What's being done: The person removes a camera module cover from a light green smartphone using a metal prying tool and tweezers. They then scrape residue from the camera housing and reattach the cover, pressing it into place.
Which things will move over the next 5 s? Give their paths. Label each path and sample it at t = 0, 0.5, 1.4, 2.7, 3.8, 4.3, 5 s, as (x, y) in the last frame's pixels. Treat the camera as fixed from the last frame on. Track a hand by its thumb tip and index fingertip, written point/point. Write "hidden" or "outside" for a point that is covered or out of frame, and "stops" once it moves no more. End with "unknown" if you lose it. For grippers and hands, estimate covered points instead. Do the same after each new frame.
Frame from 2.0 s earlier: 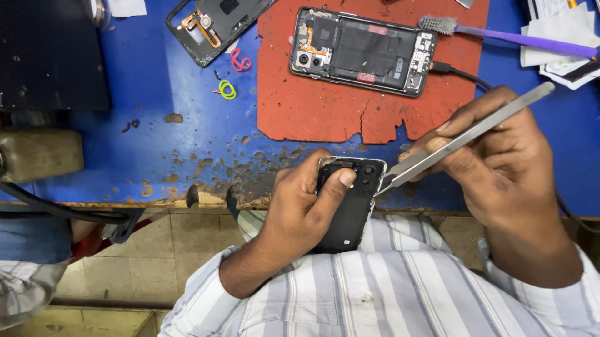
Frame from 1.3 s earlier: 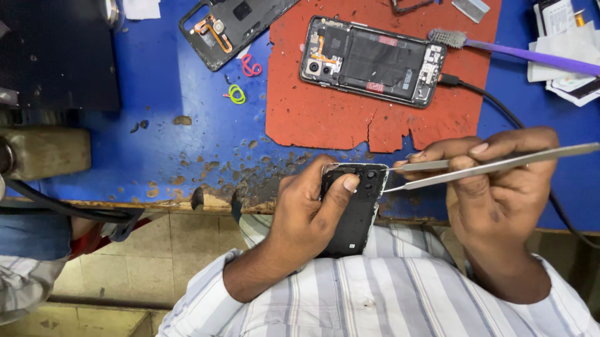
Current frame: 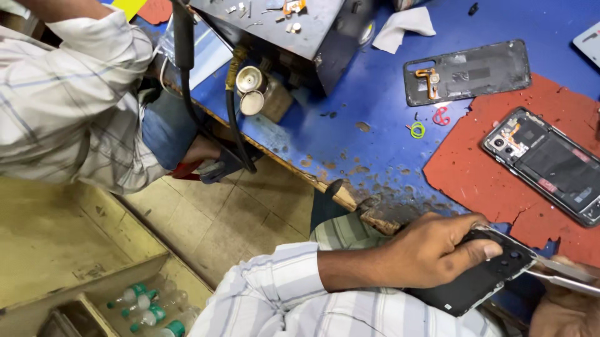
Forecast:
phone back panel with black inner side: (478, 275) (475, 268) (468, 277) (464, 285) stops
metal tweezers: (567, 279) (572, 277) outside (599, 246) (573, 239) (560, 242) (568, 255)
small black camera module cover: (509, 258) (506, 250) (499, 259) (499, 270) (498, 275) (496, 278) (498, 281)
left hand: (497, 251)/(483, 246) (489, 238)/(480, 235) (481, 248)/(468, 250) (488, 257)/(474, 255) (489, 262)/(472, 258) stops
right hand: (595, 293)/(581, 277) (595, 291)/(598, 274) (596, 295)/outside (571, 251)/(572, 236) (550, 250)/(544, 233) (534, 255)/(529, 245) (531, 268)/(528, 257)

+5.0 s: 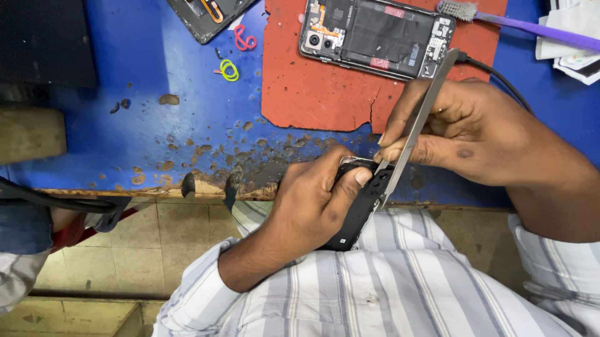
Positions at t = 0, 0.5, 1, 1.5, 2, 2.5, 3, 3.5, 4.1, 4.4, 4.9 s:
phone back panel with black inner side: (354, 206) (358, 206) (356, 204) (356, 206) (353, 206) (353, 207) (353, 209) (353, 209) (354, 204) (351, 197) (347, 182)
metal tweezers: (420, 122) (421, 120) (495, 87) (453, 103) (437, 114) (434, 125) (439, 128) (435, 131) (459, 141) (500, 106) (479, 144)
small black camera module cover: (380, 179) (383, 183) (379, 179) (378, 179) (375, 179) (376, 180) (375, 181) (375, 183) (378, 183) (374, 165) (362, 141)
left hand: (365, 171)/(354, 172) (367, 174)/(354, 175) (363, 172)/(353, 176) (361, 172)/(350, 174) (360, 171)/(346, 175) (361, 173)/(348, 176) (361, 173)/(347, 176) (361, 174)/(349, 177) (359, 171)/(350, 174) (353, 160)/(344, 168) (339, 143)/(340, 148)
right hand: (398, 152)/(392, 142) (405, 144)/(396, 140) (465, 109)/(465, 94) (438, 125)/(432, 115) (416, 138)/(415, 129) (414, 145)/(410, 140) (426, 144)/(424, 130) (425, 149)/(420, 138) (439, 151)/(440, 138) (474, 111)/(494, 99) (463, 143)/(465, 136)

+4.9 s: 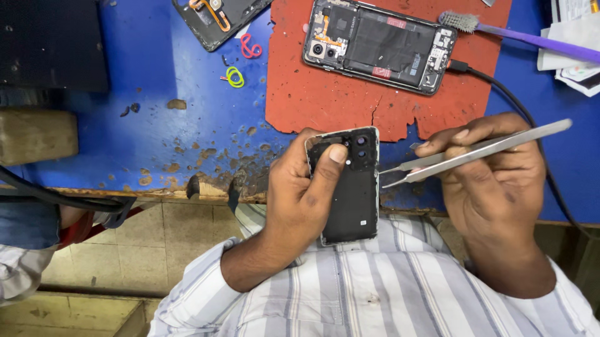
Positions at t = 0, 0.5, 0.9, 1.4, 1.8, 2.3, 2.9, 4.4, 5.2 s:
phone back panel with black inner side: (347, 187) (350, 181) (347, 183) (341, 187) (352, 179) (398, 160) (412, 167) (412, 158) (411, 169)
metal tweezers: (478, 154) (465, 190) (440, 212) (446, 204) (453, 209) (498, 207) (438, 223) (421, 222) (398, 223)
small black camera module cover: (362, 148) (355, 136) (352, 138) (350, 143) (349, 135) (352, 138) (367, 152) (365, 150) (366, 155)
left hand: (340, 149)/(341, 154) (335, 138)/(331, 112) (333, 137)/(331, 122) (329, 138)/(331, 126) (329, 138)/(323, 125) (360, 169)/(346, 107) (378, 178)/(367, 133) (366, 172)/(367, 130) (361, 167)/(368, 139)
right hand: (462, 152)/(465, 145) (430, 183)/(452, 172) (401, 192)/(430, 189) (410, 200)/(422, 186) (420, 194)/(443, 184) (442, 183)/(468, 173) (404, 200)/(425, 188) (388, 204)/(409, 194) (378, 210)/(392, 207)

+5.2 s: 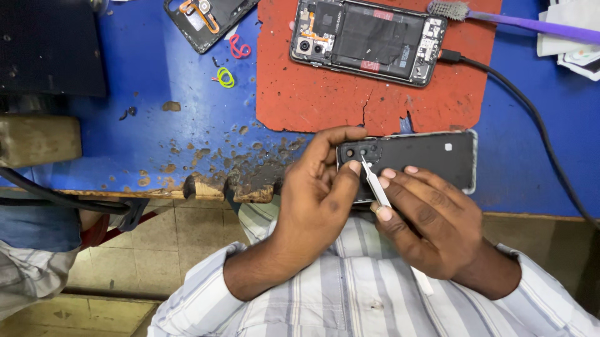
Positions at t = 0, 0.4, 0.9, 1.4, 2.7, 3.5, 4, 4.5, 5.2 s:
phone back panel with black inner side: (407, 165) (406, 161) (415, 148) (417, 147) (420, 140) (419, 139) (416, 136) stops
metal tweezers: (394, 221) (399, 221) (397, 218) (426, 215) (392, 216) (425, 215) (400, 211) (397, 208) (401, 205)
small black camera module cover: (360, 152) (371, 147) (370, 147) (368, 145) (371, 142) stops
left hand: (355, 164)/(361, 135) (351, 172)/(361, 133) (344, 173)/(355, 134) (346, 174)/(355, 134) (347, 176)/(356, 138) (351, 172)/(353, 143) (353, 174)/(354, 141) (353, 174)/(356, 136) (351, 168)/(355, 128)
right hand: (373, 209)/(386, 205) (375, 212)/(383, 199) (373, 202)/(380, 192) (390, 197)/(408, 183) (371, 196)/(393, 211) (393, 192)/(400, 183) (382, 189)/(394, 194) (377, 187)/(396, 198) (395, 202)/(401, 203)

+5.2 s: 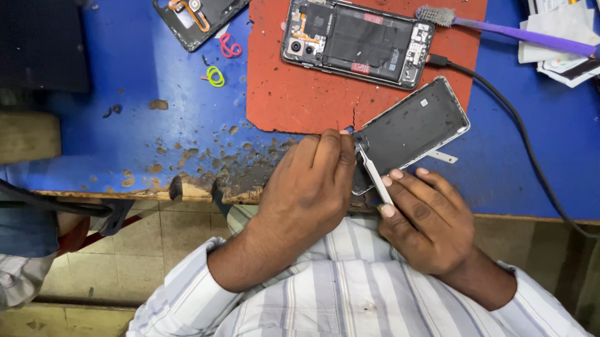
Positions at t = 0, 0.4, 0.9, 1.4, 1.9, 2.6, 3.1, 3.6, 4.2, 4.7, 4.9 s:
metal tweezers: (388, 206) (386, 202) (401, 201) (406, 198) (385, 198) (407, 192) (388, 194) (399, 189) (424, 180) (417, 177) (414, 176)
small black camera module cover: (359, 142) (357, 139) (358, 139) (358, 138) (358, 137) (358, 137) (357, 138) (356, 137) (356, 138) (351, 138) (349, 134)
left hand: (339, 169)/(343, 130) (341, 168)/(342, 129) (349, 162)/(343, 130) (343, 162)/(342, 128) (341, 157)/(342, 127) (343, 158)/(341, 128) (341, 159)/(339, 128) (343, 160)/(340, 126) (346, 162)/(342, 130) (346, 148)/(342, 134) (343, 137)/(338, 131)
right hand: (383, 203)/(388, 204) (380, 203)/(388, 204) (384, 203)/(399, 198) (392, 200)/(407, 193) (378, 198)/(392, 202) (395, 199)/(410, 190) (382, 193)/(395, 195) (387, 193)/(405, 191) (405, 175)/(427, 172) (404, 181)/(424, 177) (402, 181)/(421, 177)

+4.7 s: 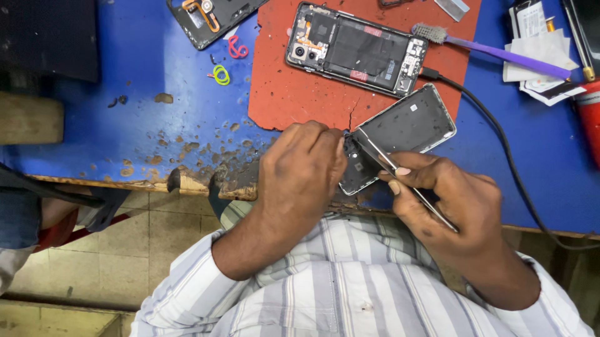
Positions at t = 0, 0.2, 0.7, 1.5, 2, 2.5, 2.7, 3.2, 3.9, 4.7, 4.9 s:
phone back panel with black inner side: (392, 139) (391, 135) (398, 139) (398, 139) (406, 159) (401, 163) (406, 165) (435, 168) (439, 164) (361, 174) (359, 174)
metal tweezers: (408, 182) (405, 181) (401, 179) (423, 195) (440, 208) (432, 220) (434, 225) (448, 230) (462, 229) (390, 242) (390, 241)
small black camera module cover: (347, 140) (346, 137) (344, 130) (343, 135) (358, 164) (344, 149) (350, 147) (293, 98) (278, 108) stops
left hand: (342, 151)/(339, 137) (339, 141)/(335, 134) (329, 131)/(328, 126) (329, 131)/(330, 130) (351, 158)/(343, 151) (337, 144)/(332, 143) (337, 143)/(332, 146) (283, 94)/(282, 99) (211, 78)/(223, 68) (321, 230)/(334, 129) (319, 230)/(330, 131)
right hand: (395, 185)/(414, 182) (394, 186)/(411, 182) (392, 185)/(411, 185) (448, 192)/(467, 172) (402, 185)/(389, 171) (398, 197)/(391, 181) (402, 203)/(394, 186) (428, 194)/(428, 183) (430, 184)/(443, 178) (347, 211)/(357, 194) (343, 213)/(353, 192)

